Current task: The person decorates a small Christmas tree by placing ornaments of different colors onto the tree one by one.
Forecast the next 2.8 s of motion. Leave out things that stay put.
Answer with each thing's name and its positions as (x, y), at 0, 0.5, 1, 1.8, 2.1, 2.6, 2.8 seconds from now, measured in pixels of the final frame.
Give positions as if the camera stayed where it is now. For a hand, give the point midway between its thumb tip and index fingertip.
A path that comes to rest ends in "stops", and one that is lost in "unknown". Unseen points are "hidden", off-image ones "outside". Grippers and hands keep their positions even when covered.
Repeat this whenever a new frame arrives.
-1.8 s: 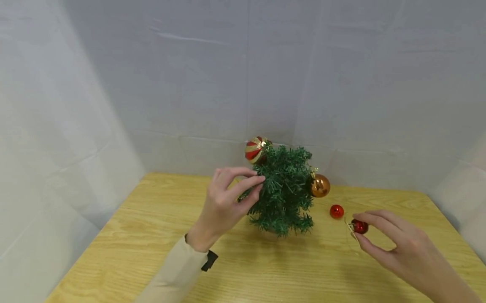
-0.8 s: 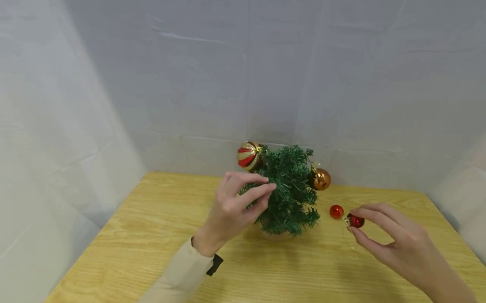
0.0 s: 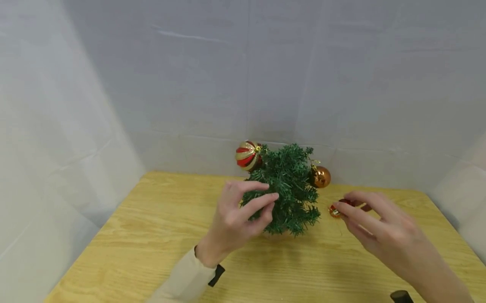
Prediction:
small dark red ball ornament: (345, 205) (336, 210) (323, 216) (328, 224) (332, 230) (312, 234) (304, 236)
left hand: (268, 198) (286, 227) (295, 235) (283, 223) (282, 221) (280, 220) (279, 219)
right hand: (329, 213) (322, 216) (311, 217) (311, 225) (310, 229) (300, 230) (297, 229)

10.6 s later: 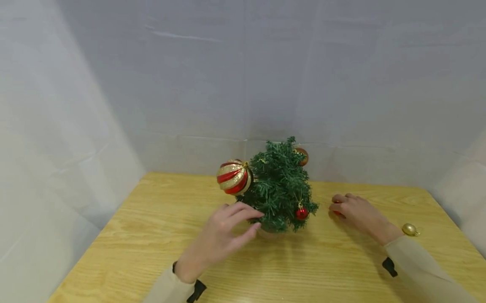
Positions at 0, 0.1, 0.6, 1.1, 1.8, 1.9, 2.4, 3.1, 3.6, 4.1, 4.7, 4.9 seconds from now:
shiny bright red ball ornament: (337, 212) (337, 211) (343, 207) (346, 206) (339, 213) (337, 216) (328, 221) (312, 223) (297, 225) (288, 228) (294, 240) (294, 246)
left hand: (255, 220) (256, 219) (256, 218) (254, 215) (254, 214) (253, 213) (253, 212) (254, 216) (257, 228) (260, 231) (252, 228) (252, 229)
right hand: (327, 212) (329, 212) (329, 210) (335, 209) (333, 216) (331, 219) (323, 225) (307, 227) (291, 229) (281, 230) (278, 235) (266, 235)

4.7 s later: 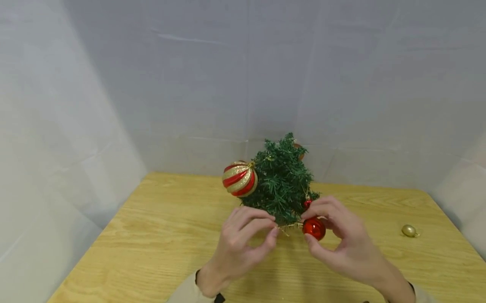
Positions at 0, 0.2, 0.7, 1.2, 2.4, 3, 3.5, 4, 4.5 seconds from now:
shiny bright red ball ornament: (314, 229) (315, 234) (313, 235) (280, 238) (286, 237) (289, 238) (288, 236) (291, 240) (290, 241)
right hand: (297, 227) (287, 230) (283, 229) (283, 228) (290, 219) (291, 215) (292, 215) (292, 221) (293, 227)

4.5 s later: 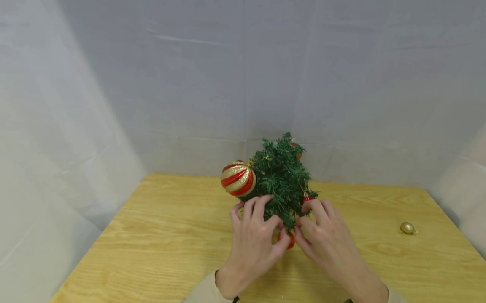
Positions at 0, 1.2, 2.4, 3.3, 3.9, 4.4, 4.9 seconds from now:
small gold ball ornament: (407, 228) (407, 228) (407, 228) (407, 228) (407, 228) (403, 233) (400, 245)
left hand: (273, 229) (274, 227) (252, 214) (264, 220) stops
right hand: (291, 226) (289, 227) (311, 222) (374, 214) (397, 222) (392, 232) (393, 244)

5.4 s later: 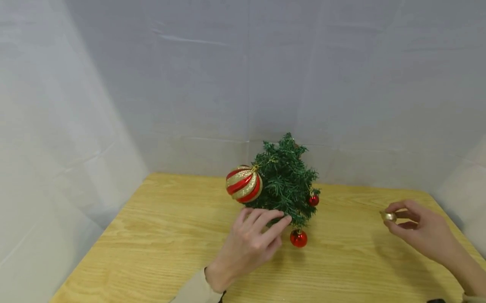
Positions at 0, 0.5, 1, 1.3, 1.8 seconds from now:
small gold ball ornament: (390, 217) (380, 213) (372, 217) (366, 219) (355, 221)
right hand: (374, 216) (368, 213) (363, 218) (358, 222) (348, 225)

